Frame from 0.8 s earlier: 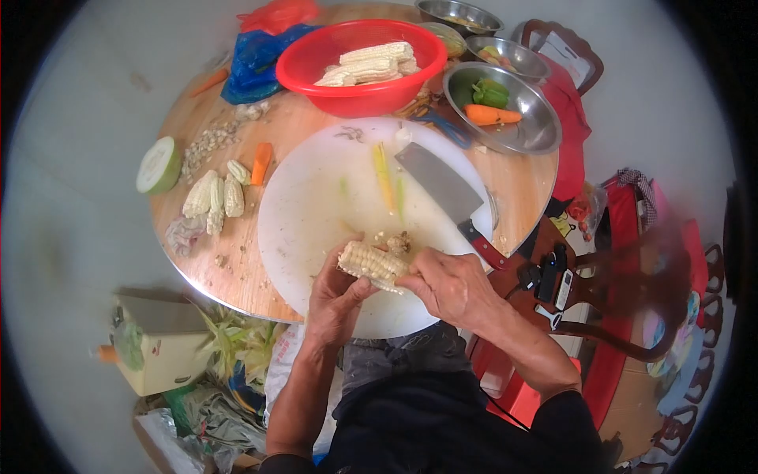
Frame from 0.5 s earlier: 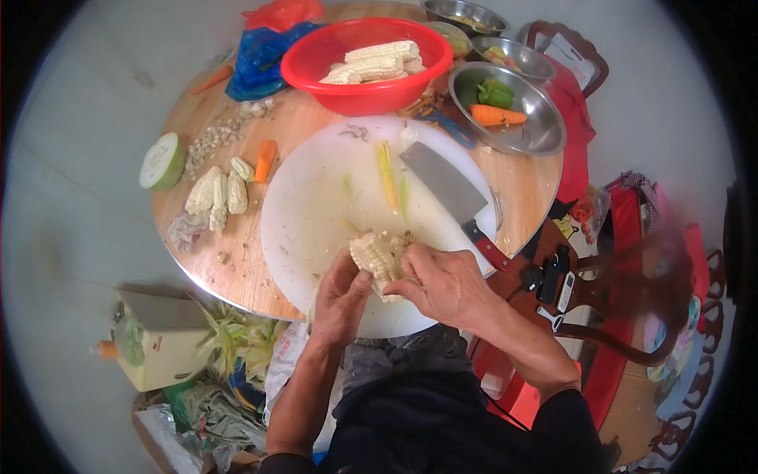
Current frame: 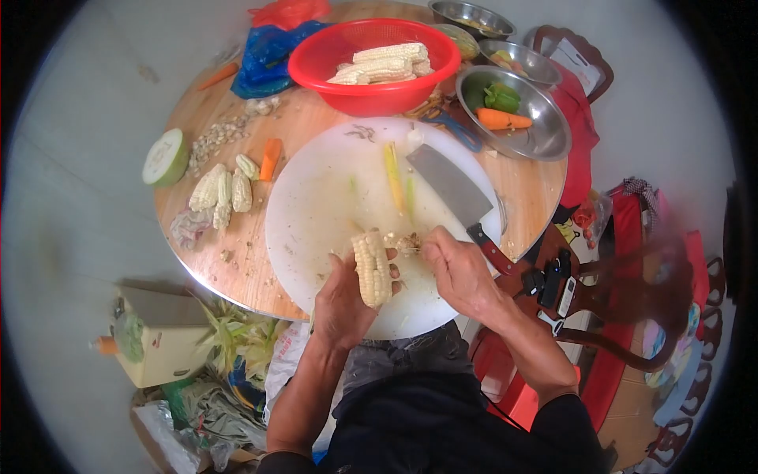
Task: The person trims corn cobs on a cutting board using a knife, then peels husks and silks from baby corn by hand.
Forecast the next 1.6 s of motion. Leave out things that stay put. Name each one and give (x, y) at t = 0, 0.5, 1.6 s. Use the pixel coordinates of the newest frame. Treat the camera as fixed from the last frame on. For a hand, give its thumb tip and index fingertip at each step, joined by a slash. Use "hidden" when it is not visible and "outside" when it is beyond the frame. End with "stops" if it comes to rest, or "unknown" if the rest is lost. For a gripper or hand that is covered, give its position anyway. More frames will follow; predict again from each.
left hand: (344, 258)/(375, 236) (358, 265)/(383, 241) (363, 258)/(392, 245)
right hand: (426, 252)/(432, 252) (423, 246)/(429, 248) (404, 264)/(413, 263)

